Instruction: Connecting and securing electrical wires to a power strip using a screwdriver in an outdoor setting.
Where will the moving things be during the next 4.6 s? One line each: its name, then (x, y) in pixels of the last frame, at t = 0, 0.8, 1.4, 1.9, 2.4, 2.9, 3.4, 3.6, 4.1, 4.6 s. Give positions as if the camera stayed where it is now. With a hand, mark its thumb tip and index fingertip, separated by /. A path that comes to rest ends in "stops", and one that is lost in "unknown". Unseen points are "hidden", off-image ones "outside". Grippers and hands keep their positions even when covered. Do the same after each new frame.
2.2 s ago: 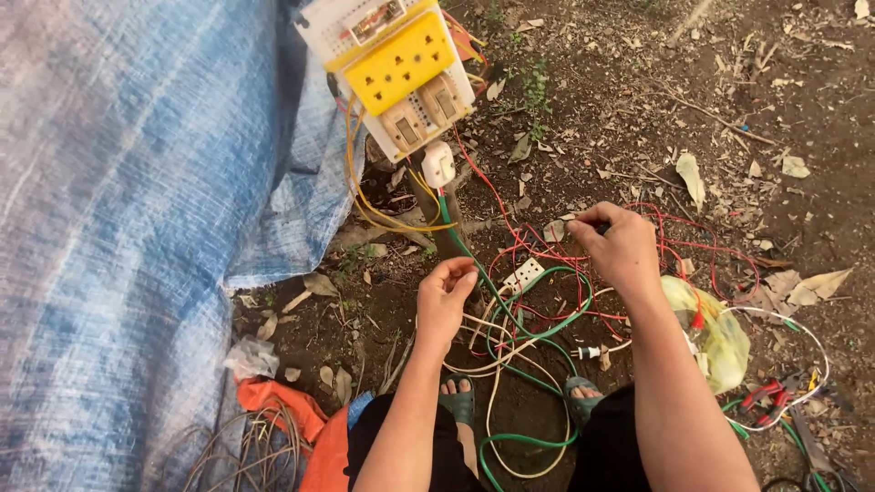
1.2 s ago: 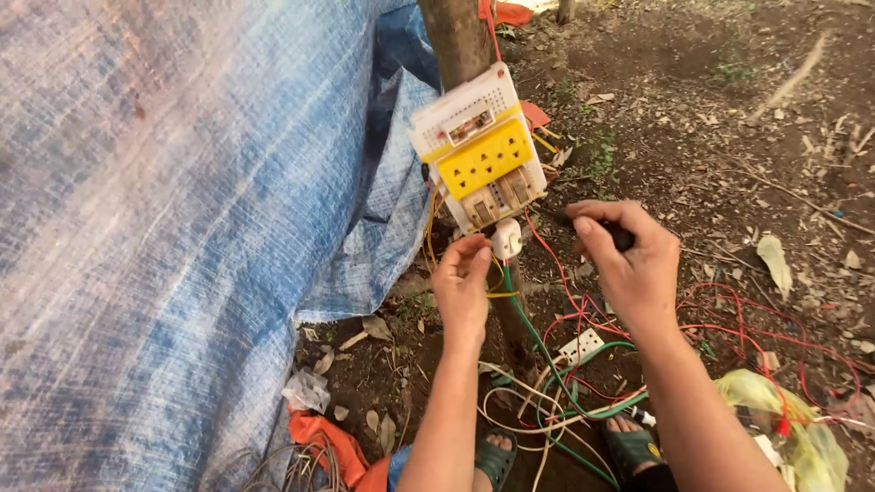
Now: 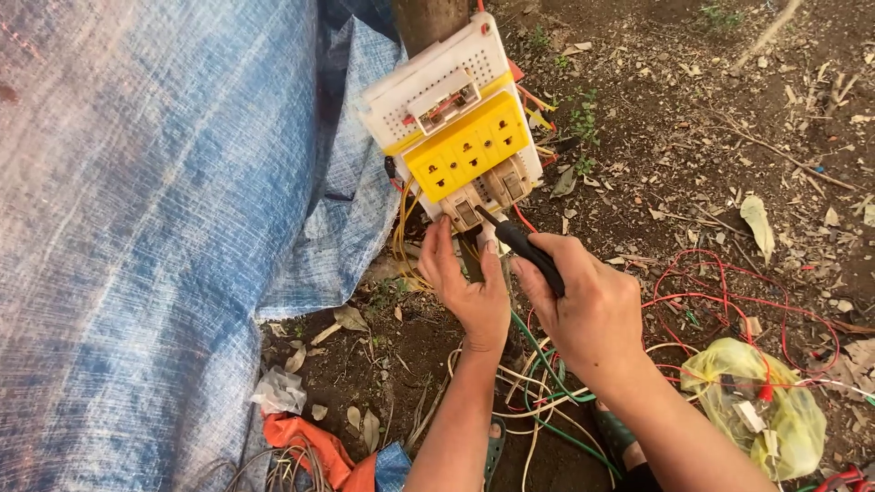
left hand: (487, 237)/(446, 214) (515, 240)/(532, 245) (505, 240)/(533, 235) (528, 245)/(547, 226) (518, 243)/(542, 228) (512, 246)/(537, 233) (512, 251)/(539, 241) (524, 249)/(548, 240) (529, 248)/(548, 235) (527, 245)/(547, 226)
right hand: (522, 259)/(538, 242) (524, 267)/(555, 244) (535, 275)/(552, 254) (551, 275)/(567, 251) (547, 285)/(566, 259) (547, 280)/(535, 275) (548, 285)/(550, 269) (545, 287)/(558, 270) (550, 284)/(566, 266) (550, 280)/(567, 259)

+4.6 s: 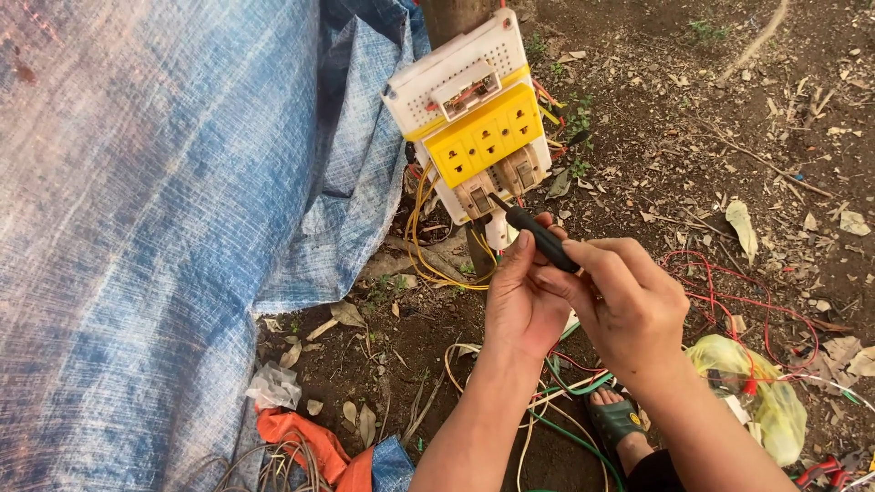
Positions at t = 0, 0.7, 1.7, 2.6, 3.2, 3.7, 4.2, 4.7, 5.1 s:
left hand: (525, 235)/(544, 218) (520, 235)/(546, 213) (522, 238)/(529, 204) (519, 235)/(523, 201) (525, 235)/(538, 208) (524, 238)/(538, 208) (523, 232)/(540, 210) stops
right hand: (550, 264)/(567, 244) (564, 260)/(534, 264) (551, 270)/(570, 246) (550, 271)/(558, 252) (554, 266)/(567, 251) (546, 270)/(565, 251) (548, 265)/(564, 240) (545, 264)/(549, 253) (546, 264)/(554, 265)

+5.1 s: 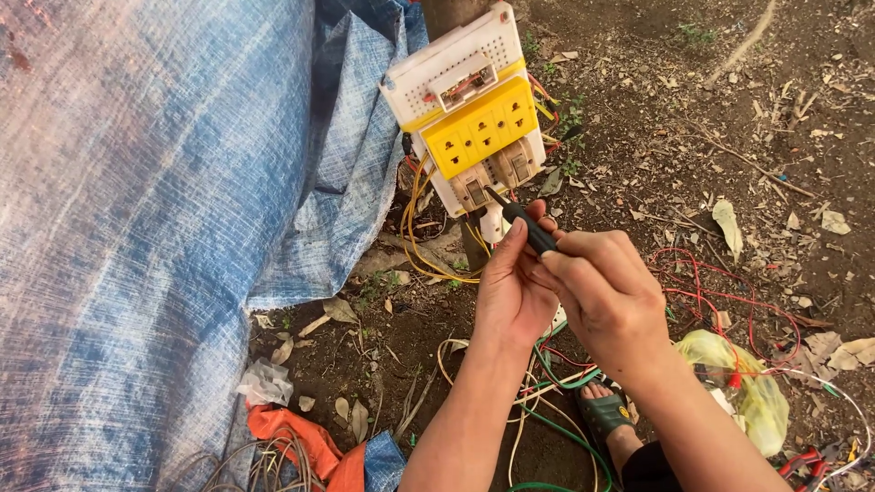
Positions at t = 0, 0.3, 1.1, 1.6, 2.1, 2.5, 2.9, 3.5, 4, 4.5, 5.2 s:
black screwdriver: (529, 230) (528, 234) (528, 228) (530, 225) (531, 229) (533, 222) (535, 222) (538, 239) (405, 258) (403, 258) (368, 251)
left hand: (519, 226)/(538, 206) (510, 226)/(529, 209) (514, 224)/(533, 199) (519, 226)/(529, 199) (519, 227)/(527, 199) (521, 227)/(529, 199) (526, 228)/(526, 196) (522, 235)/(525, 208) (387, 255)/(364, 223) (381, 256)/(363, 222) (352, 253)/(344, 215)
right hand: (540, 257)/(548, 259) (535, 263)/(552, 242) (547, 255)/(541, 245) (547, 253)/(546, 246) (548, 250)/(555, 244) (556, 250)/(558, 245) (558, 250)/(560, 250) (535, 274)/(545, 251) (491, 189)/(502, 184) (504, 198)/(509, 198) (710, 381)/(716, 382)

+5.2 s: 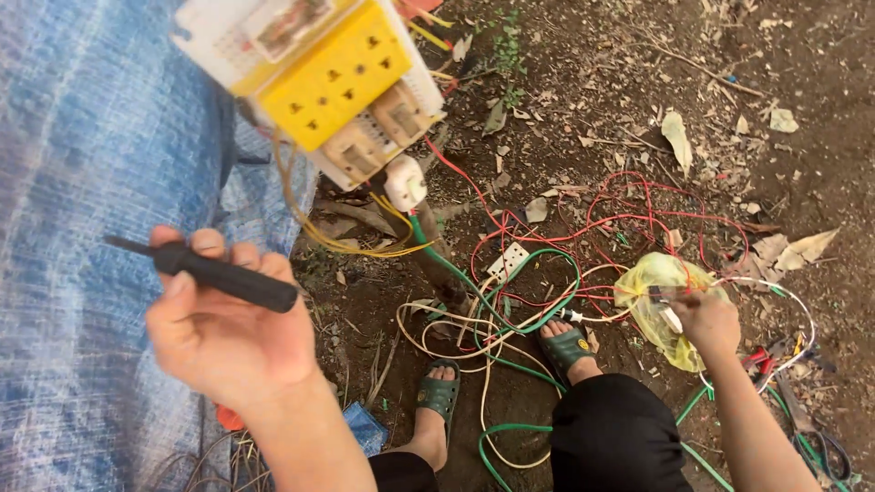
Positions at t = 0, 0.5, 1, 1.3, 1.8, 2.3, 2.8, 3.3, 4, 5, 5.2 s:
black screwdriver: (212, 272) (278, 246) (475, 239) (439, 232) (425, 227) (414, 236) (414, 219) (415, 220) (419, 216) (420, 214) (409, 213)
left hand: (183, 282)/(162, 232) (252, 249)/(232, 204) (461, 235)/(444, 198) (424, 224)/(409, 188) (414, 212)/(406, 172) (406, 206)/(406, 169) (401, 207)/(415, 202) (407, 206)/(422, 189) (413, 207)/(425, 200) (410, 202)/(426, 174) (410, 205)/(421, 185)
right hand: (674, 303)/(681, 303) (666, 293)/(676, 298) (525, 312)/(537, 252) (474, 269)/(479, 237) (447, 262)/(446, 246) (413, 283)/(446, 258) (423, 260)/(420, 251) (435, 260)/(436, 254) (425, 266)/(427, 243) (415, 257)/(437, 248) (396, 265)/(395, 279)

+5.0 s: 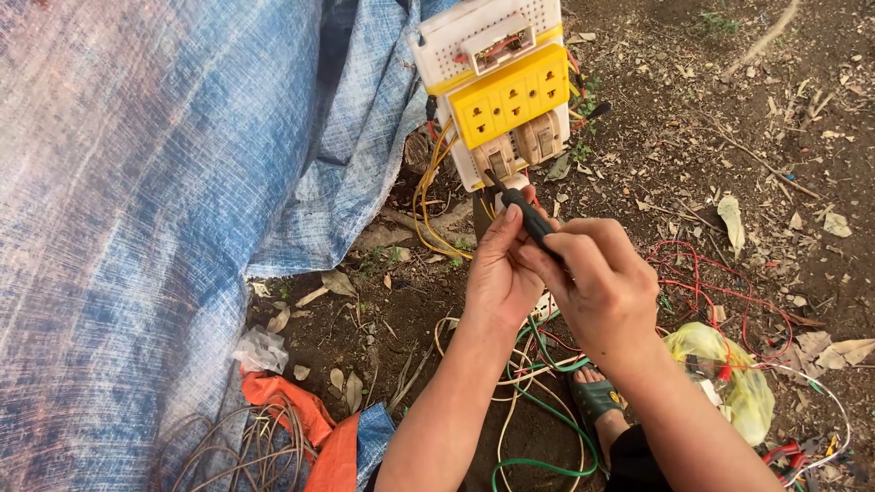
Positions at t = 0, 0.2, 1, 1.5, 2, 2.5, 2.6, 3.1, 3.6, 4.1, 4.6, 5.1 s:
right hand: (531, 244)/(554, 239) (525, 242)/(522, 253) (551, 233)/(548, 227) (534, 243)/(532, 242) (531, 250)/(539, 224) (535, 249)/(552, 227) (536, 247)/(551, 235) (539, 244)/(543, 230) (539, 238)/(539, 231) (526, 243)/(529, 242) (544, 234)/(538, 247) (545, 231)/(544, 243)

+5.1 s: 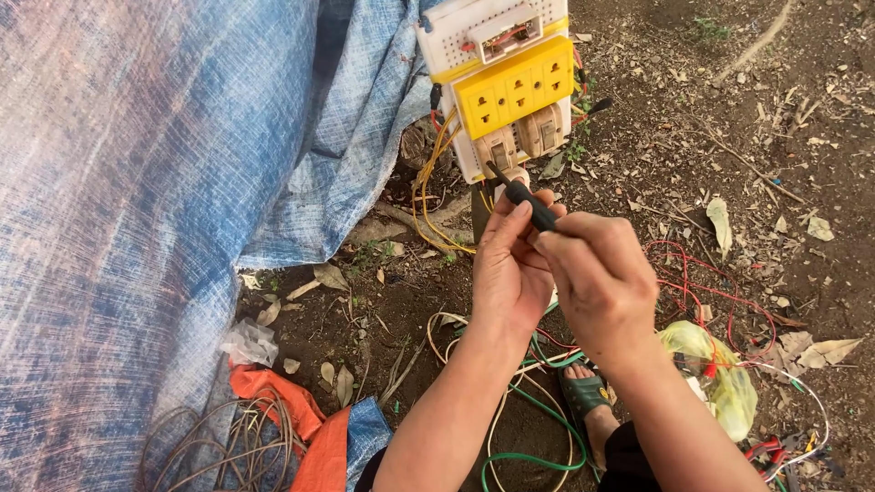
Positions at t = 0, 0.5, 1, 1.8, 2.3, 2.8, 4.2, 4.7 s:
black screwdriver: (532, 206) (532, 209) (529, 207) (533, 206) (527, 206) (534, 221) (439, 223) (470, 214)
left hand: (523, 206)/(519, 187) (519, 205)/(517, 178) (515, 205)/(510, 190) (525, 208)/(524, 189) (517, 210)/(514, 191) (514, 215)/(514, 187) (424, 210)/(417, 172) (460, 208)/(454, 169)
right hand: (547, 229)/(545, 241) (539, 238)/(551, 216) (542, 235)/(535, 230) (544, 233)/(551, 231) (535, 232)/(532, 231) (543, 232)/(541, 224) (680, 310)/(689, 308) (700, 388)/(699, 388)

